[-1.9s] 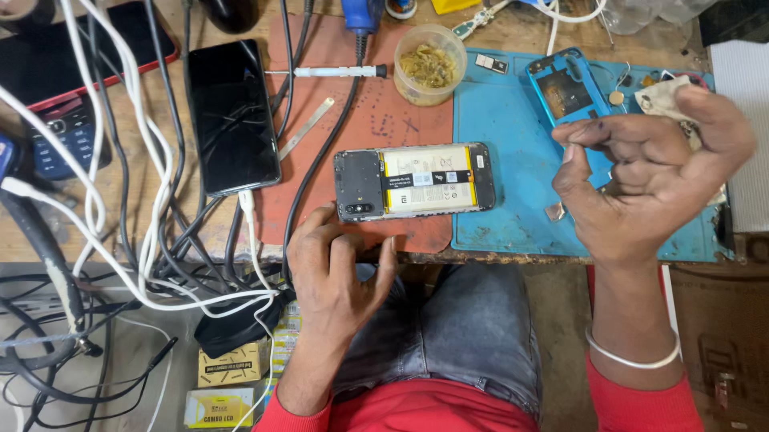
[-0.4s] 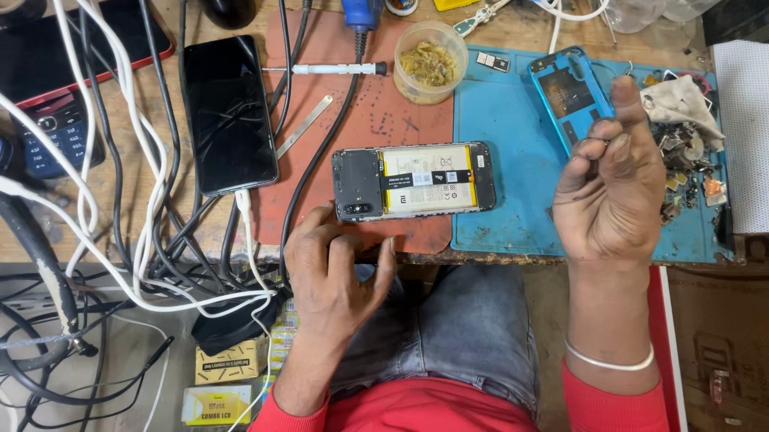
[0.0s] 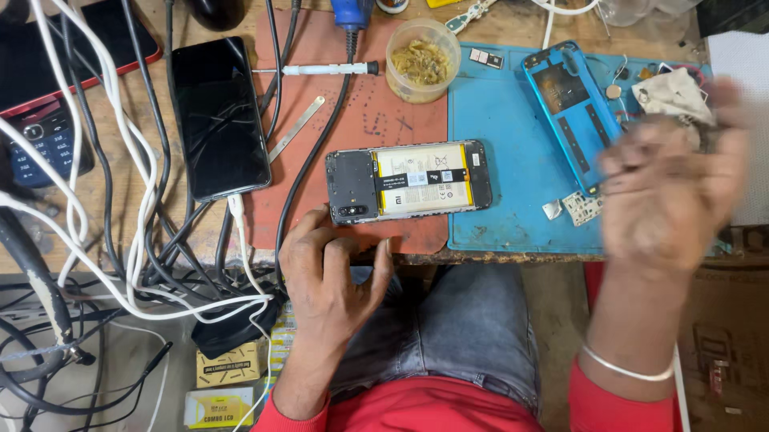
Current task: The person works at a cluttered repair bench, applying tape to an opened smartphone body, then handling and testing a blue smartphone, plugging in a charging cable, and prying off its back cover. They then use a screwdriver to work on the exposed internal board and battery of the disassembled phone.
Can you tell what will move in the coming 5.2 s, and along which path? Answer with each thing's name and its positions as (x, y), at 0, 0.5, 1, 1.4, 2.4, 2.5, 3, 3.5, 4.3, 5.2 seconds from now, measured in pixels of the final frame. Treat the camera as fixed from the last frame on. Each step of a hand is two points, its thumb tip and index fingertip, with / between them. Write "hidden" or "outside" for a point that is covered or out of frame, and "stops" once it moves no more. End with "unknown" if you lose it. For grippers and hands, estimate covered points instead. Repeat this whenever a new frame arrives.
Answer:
opened smartphone body: (410, 181) (410, 181) (410, 181) (410, 181) (410, 174) (407, 169) (396, 166) stops
yellow tape dispenser: (445, 2) (445, 2) (445, 2) (445, 2) (580, 96) (598, 108) (538, 187) (549, 191) (548, 192) (563, 137)
small piece of translucent tape: hidden hidden hidden hidden hidden hidden hidden hidden (561, 220) (618, 229)
left hand: (386, 240)/(359, 242) (386, 239)/(360, 241) (386, 240)/(359, 239) (386, 240)/(362, 238) (429, 207)/(379, 135) (426, 201)/(375, 135) (503, 259)/(507, 171) (541, 242)/(549, 139) (559, 230)/(542, 138) (574, 183)/(566, 54)
right hand: (680, 146)/(683, 116) (682, 167)/(701, 158) (432, 222)/(504, 110) (534, 92)/(596, 22) unknown

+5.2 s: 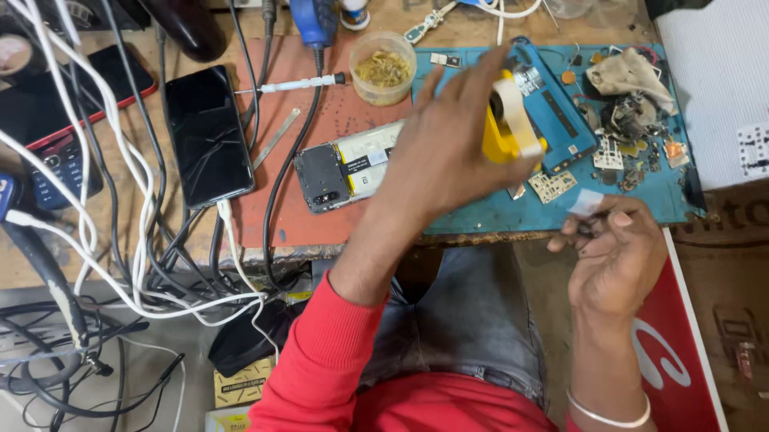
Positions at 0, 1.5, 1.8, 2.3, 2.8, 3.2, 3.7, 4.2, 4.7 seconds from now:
yellow tape dispenser: (509, 118) (480, 101) stops
small piece of translucent tape: (586, 203) (433, 163) (429, 171) (430, 189) (428, 195) (434, 167) (424, 160) stops
left hand: (530, 161)/(501, 44) (382, 197)/(380, 138) (391, 199)/(383, 138) (423, 221)/(423, 208) (427, 224)/(426, 209) (431, 228)/(418, 203) (450, 228)/(419, 173) (453, 225)/(419, 170) (458, 209)/(412, 147)
right hand: (624, 215)/(599, 214) (487, 151)/(442, 168) (487, 163)/(438, 176) (501, 184)/(442, 182) (445, 187)/(442, 176) (439, 164)/(442, 152) (429, 159)/(431, 147) (426, 159)/(431, 142) (474, 134)/(496, 114)

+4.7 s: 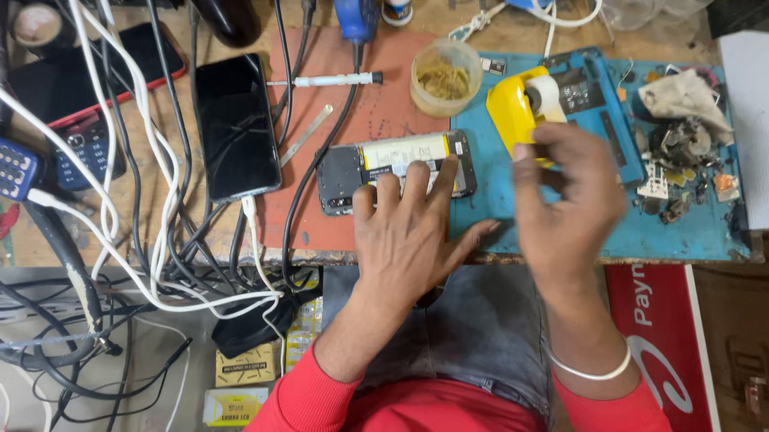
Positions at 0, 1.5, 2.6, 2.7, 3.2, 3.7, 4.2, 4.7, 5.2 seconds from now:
yellow tape dispenser: (527, 112) (535, 160) (541, 157) (540, 159) (532, 155) stops
strip of translucent tape: hidden hidden (552, 222) (547, 233) (554, 222) (463, 242) (358, 241) (421, 265) (436, 188)
left hand: (490, 226)/(447, 157) (537, 213)/(544, 116) (562, 193)/(525, 110) (561, 194)/(526, 111) (518, 241)/(498, 217) (452, 270)/(448, 266) (317, 277)/(350, 248) (338, 313)/(404, 273) (445, 259)/(414, 208)
right hand: (516, 150)/(543, 132) (572, 162)/(564, 172) (567, 217)/(559, 217) (558, 220)/(555, 218) (624, 251)/(569, 239) (502, 263)/(522, 207) (466, 232)/(507, 177) (452, 248)/(435, 249) (448, 181)/(451, 168)

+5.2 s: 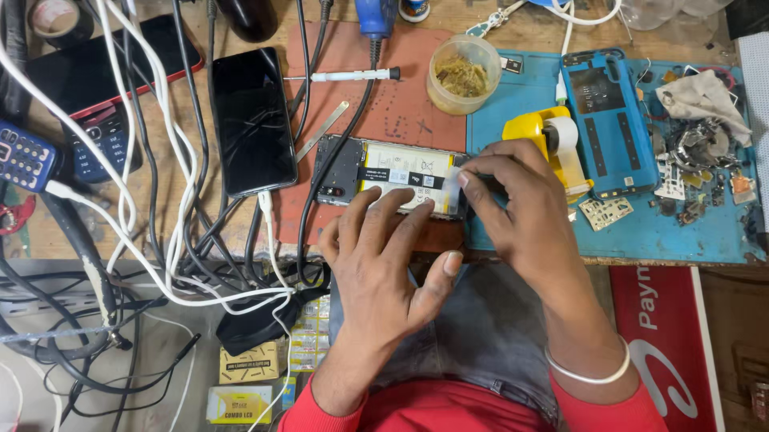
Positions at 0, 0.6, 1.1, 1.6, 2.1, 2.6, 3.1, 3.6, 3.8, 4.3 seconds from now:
opened smartphone body: (392, 175) (392, 175) (392, 175) (392, 175) (392, 175) (391, 177) (436, 187) (419, 167) (418, 155) (376, 156)
strip of translucent tape: (452, 186) (453, 174) (456, 167) (459, 168) (459, 168) hidden hidden hidden hidden hidden
left hand: (462, 257)/(430, 206) (482, 246)/(446, 182) (468, 218)/(445, 161) (465, 245)/(449, 177) (460, 236)/(441, 165) (380, 283)/(374, 248) (393, 236)/(357, 212) (429, 196)/(414, 152) (405, 172)/(405, 132) (338, 158)/(399, 133)
right hand: (465, 179)/(467, 166) (465, 168)/(466, 158) (468, 160)/(483, 120) (484, 157)/(498, 122) (682, 148)/(648, 82) (418, 226)/(445, 134) (433, 239)/(531, 155) (466, 236)/(535, 174) (622, 155)/(678, 136) (604, 170)/(643, 157)

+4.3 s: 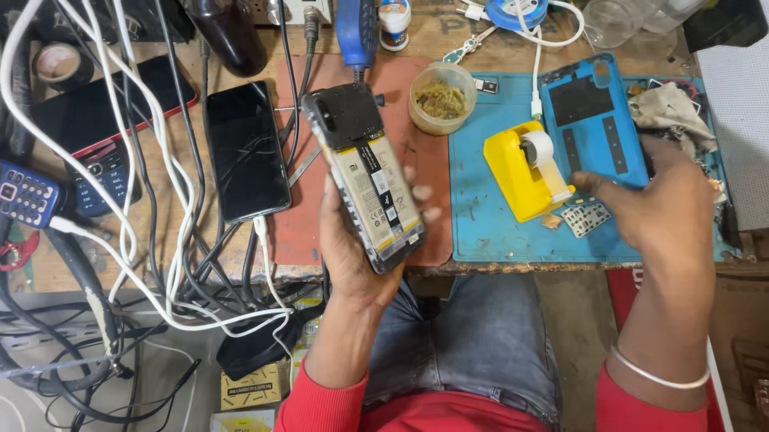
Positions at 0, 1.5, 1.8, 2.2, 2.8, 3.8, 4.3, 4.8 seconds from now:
opened smartphone body: (364, 178) (410, 166) (417, 180) (458, 191) (452, 199) (391, 213) (419, 209) (448, 208)
blue phone back cover: (596, 130) (408, 156) (438, 156) (448, 153) (443, 188) (386, 206) (415, 204) (454, 203)
left hand: (327, 182)/(385, 155) (420, 175)/(407, 125) (465, 216)/(383, 131) (433, 210)/(402, 143) (413, 212)/(415, 185) (374, 218)/(372, 193) (388, 220)/(381, 193) (427, 220)/(427, 197)
right hand: (583, 179)/(618, 165) (446, 228)/(438, 169) (436, 194)/(471, 139) (475, 179)/(501, 144) (475, 205)/(495, 170) (445, 215)/(432, 184) (466, 212)/(469, 171) (498, 210)/(499, 183)

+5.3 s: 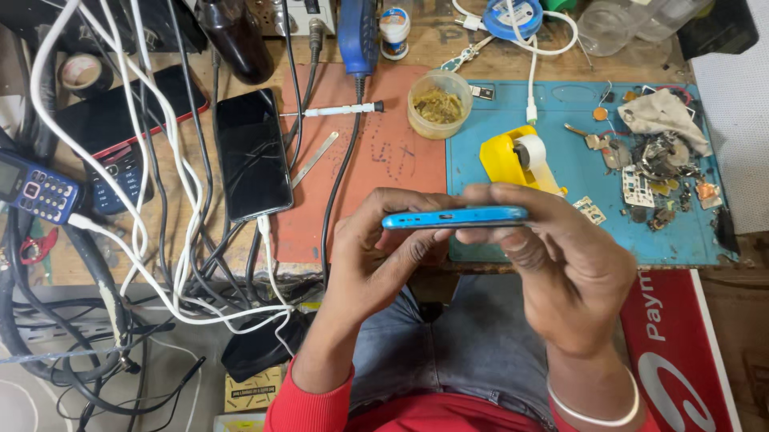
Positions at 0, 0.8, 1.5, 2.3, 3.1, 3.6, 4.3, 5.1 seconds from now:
opened smartphone body: (455, 224) (390, 223) (393, 221) (347, 161) (345, 175) (347, 175) (370, 182) (358, 170)
blue phone back cover: (455, 217) (390, 217) (393, 228) (365, 145) (369, 158) (373, 160) (412, 171) (392, 152)
small SIM card tray: (482, 91) (482, 91) (482, 91) (476, 89) (478, 90) (448, 194) (445, 237) (442, 210)
left hand: (437, 232)/(433, 203) (380, 235)/(367, 204) (356, 246)/(338, 211) (355, 183)/(331, 144) (355, 196)/(333, 157) (357, 200)/(340, 164) (385, 206)/(362, 166) (375, 190)/(349, 153)
right hand: (505, 234)/(504, 187) (433, 226)/(429, 194) (460, 220)/(459, 192) (486, 91)/(488, 76) (491, 89)/(483, 79) (468, 197)/(461, 183) (449, 242)/(443, 223) (464, 201)/(458, 188)

